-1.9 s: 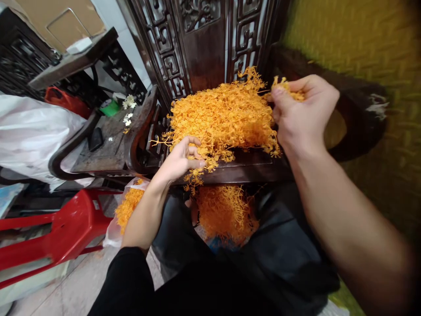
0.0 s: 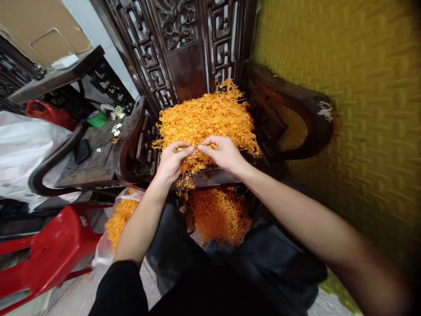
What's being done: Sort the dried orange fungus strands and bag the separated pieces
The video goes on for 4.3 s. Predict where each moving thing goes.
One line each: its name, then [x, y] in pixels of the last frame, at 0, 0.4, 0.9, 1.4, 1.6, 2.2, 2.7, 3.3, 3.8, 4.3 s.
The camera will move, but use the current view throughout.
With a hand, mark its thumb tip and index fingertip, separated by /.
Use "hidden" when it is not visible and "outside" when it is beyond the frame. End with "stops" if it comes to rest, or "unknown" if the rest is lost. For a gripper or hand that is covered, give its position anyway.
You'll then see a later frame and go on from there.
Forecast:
branched orange fungus sprig: [192, 158] [188, 154] [180, 162] [198, 153] [187, 163] [210, 153] [187, 184] [192, 168] [183, 169] [202, 160]
handful of orange fungus pieces: [213, 147] [207, 160] [198, 180] hidden hidden hidden hidden [216, 151] [272, 114] [236, 138]
left hand: [198, 149]/[190, 145] [187, 139]/[178, 139] [167, 125]/[165, 126] [202, 140]/[204, 138] [179, 128]/[178, 127] [209, 171]/[205, 167] [204, 169]/[200, 167] [194, 160]/[191, 155] [188, 154]/[181, 146] [199, 156]/[203, 146]
right hand: [199, 144]/[199, 145] [199, 149]/[199, 150] [185, 182]/[189, 190] [192, 150]/[203, 163] [186, 171]/[195, 182] [201, 143]/[200, 151] [193, 185]/[202, 191] [195, 157]/[200, 150] [275, 91]/[272, 109] [216, 136]/[213, 131]

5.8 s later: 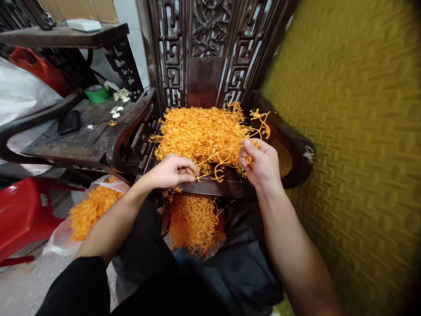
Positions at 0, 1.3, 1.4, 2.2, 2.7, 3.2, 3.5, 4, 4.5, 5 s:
branched orange fungus sprig: [205, 170] [185, 168] [187, 170] [174, 171] [183, 176] [179, 182] [176, 189] [176, 190] hidden hidden
handful of orange fungus pieces: [250, 154] [229, 159] [230, 160] [245, 143] [221, 172] [204, 174] [234, 149] [229, 157] [222, 166] [189, 181]
left hand: [196, 180]/[197, 176] [194, 146]/[187, 150] [198, 152]/[191, 153] [188, 155]/[181, 155] [195, 175]/[188, 176] [194, 182]/[192, 184] [194, 189]/[191, 192] [191, 188]/[193, 191] unknown
right hand: [243, 140]/[245, 147] [220, 157]/[216, 158] [222, 157]/[217, 153] [237, 144]/[235, 145] [209, 160]/[209, 165] [200, 175]/[201, 176] [219, 148]/[221, 150] [224, 159]/[215, 157] [212, 156]/[218, 158] [174, 180]/[182, 181]

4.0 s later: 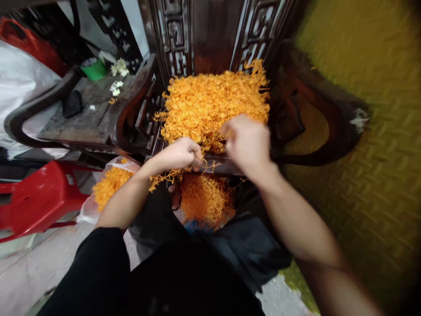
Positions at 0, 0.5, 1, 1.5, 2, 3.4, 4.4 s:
handful of orange fungus pieces: [244, 128] [235, 139] [196, 159] [207, 155] [140, 171] hidden hidden
right hand: [238, 132]/[227, 131] [223, 128]/[231, 131] [180, 158]/[189, 160] [194, 149]/[201, 153] unknown

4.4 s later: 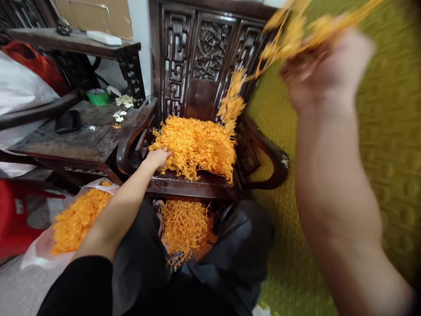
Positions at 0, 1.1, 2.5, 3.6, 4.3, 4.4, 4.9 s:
branched orange fungus sprig: hidden [193, 162] [199, 170] [193, 186] [208, 168] [207, 166] [187, 182]
left hand: [165, 162]/[170, 151] [204, 145]/[197, 151] [210, 156]/[200, 163] [206, 183]/[196, 184] [206, 166]/[218, 154] [208, 163]/[216, 154] [211, 151]/[203, 154]

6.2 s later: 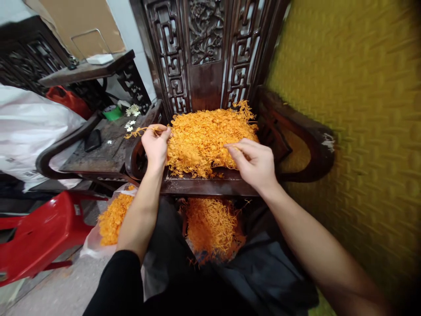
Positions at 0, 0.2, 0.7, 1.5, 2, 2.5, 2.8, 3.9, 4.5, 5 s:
branched orange fungus sprig: [158, 133] [173, 140] [200, 155] [201, 162] [191, 157] [206, 159] [208, 154] [201, 161] [203, 153] [203, 150]
left hand: [174, 130]/[169, 130] [188, 134]/[180, 134] [210, 140]/[200, 133] [209, 156]/[198, 139] [203, 160]/[193, 135] [217, 156]/[200, 132] [215, 158]/[204, 136] [206, 159]/[199, 139] [206, 148]/[195, 137] [211, 150]/[198, 137]
right hand: [226, 150]/[219, 150] [224, 149]/[217, 149] [209, 156]/[211, 161] [211, 158]/[215, 164] [239, 137]/[245, 139] [209, 156]/[212, 160] [214, 149]/[217, 156] [208, 163]/[212, 168] [210, 159]/[222, 171] [204, 161]/[212, 173]

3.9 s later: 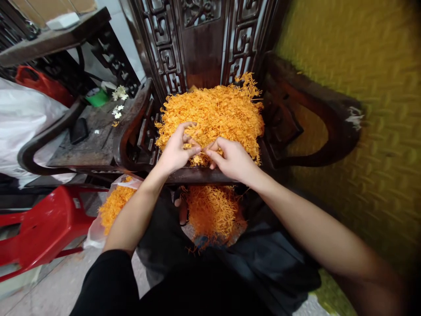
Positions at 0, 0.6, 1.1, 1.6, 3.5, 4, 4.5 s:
branched orange fungus sprig: [199, 149] [201, 140] [200, 136] [196, 142] [162, 106] [165, 118] [196, 174]
left hand: [204, 147]/[195, 124] [203, 133]/[190, 122] [209, 135]/[194, 121] [195, 149]/[194, 129] [143, 87]/[167, 93] [163, 100]/[172, 105] [123, 220]/[168, 181]
right hand: [206, 152]/[211, 157] [208, 147]/[223, 159] [201, 150]/[211, 163] [206, 156]/[195, 148] [226, 127]/[217, 114] [186, 162]/[181, 161] [230, 136]/[216, 132]

